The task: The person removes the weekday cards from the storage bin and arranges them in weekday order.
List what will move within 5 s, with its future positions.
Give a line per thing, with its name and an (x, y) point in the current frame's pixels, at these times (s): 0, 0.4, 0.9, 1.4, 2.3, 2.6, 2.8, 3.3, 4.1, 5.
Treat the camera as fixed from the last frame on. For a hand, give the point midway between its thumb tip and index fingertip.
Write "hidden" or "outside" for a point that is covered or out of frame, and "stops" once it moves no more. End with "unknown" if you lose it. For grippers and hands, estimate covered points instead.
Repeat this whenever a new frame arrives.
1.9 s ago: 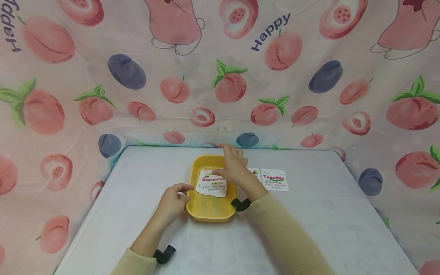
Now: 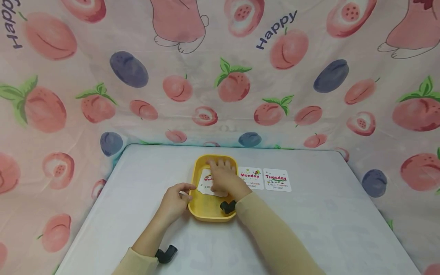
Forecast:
Wednesday card: (213, 182) (213, 181) (214, 180) (214, 180) (214, 179) (214, 178) (214, 178) (214, 178) (212, 177) (211, 173)
right hand: (210, 175) (210, 175) (210, 174) (210, 175) (210, 179) (210, 178) (210, 177) (212, 174) (210, 172) (212, 164)

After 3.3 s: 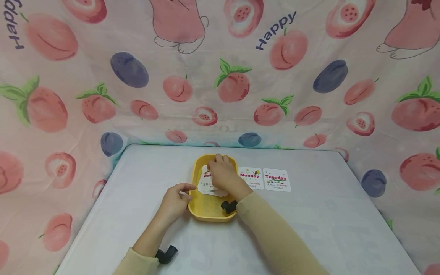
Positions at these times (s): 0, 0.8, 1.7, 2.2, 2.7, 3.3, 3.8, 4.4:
Wednesday card: (214, 178) (212, 177) (211, 172) (215, 167) (226, 165) (244, 164) (261, 165) (277, 173)
right hand: (212, 174) (211, 172) (212, 164) (217, 159) (230, 157) (248, 155) (265, 157) (282, 164)

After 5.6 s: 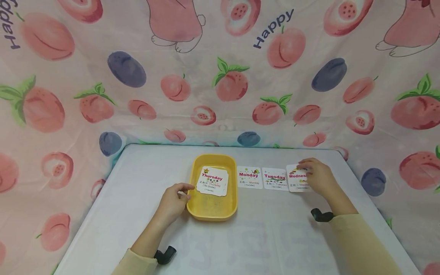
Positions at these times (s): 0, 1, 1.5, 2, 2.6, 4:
right hand: (303, 170) (305, 173) (303, 175) (303, 175) (303, 175) (284, 170)

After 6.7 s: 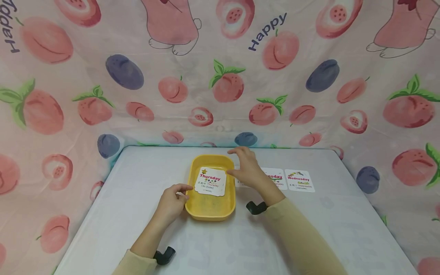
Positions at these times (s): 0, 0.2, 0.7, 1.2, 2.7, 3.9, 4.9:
right hand: (229, 162) (224, 161) (216, 158) (208, 160) (208, 176) stops

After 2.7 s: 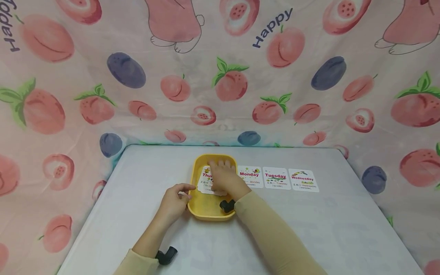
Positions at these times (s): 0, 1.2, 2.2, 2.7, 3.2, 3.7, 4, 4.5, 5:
Thursday card: (212, 179) (212, 176) (212, 176) (211, 175) (210, 176) (208, 176) (208, 175) (211, 173) (226, 176)
right hand: (211, 175) (210, 175) (210, 172) (210, 170) (210, 170) (210, 170) (211, 167) (216, 165) (231, 168)

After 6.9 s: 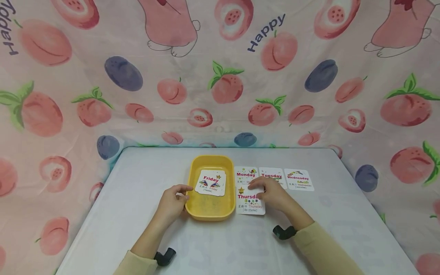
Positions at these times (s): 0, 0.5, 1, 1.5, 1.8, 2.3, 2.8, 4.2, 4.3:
right hand: (254, 191) (252, 194) (253, 196) (252, 196) (251, 196) (250, 197) (248, 190) (235, 170) (234, 169)

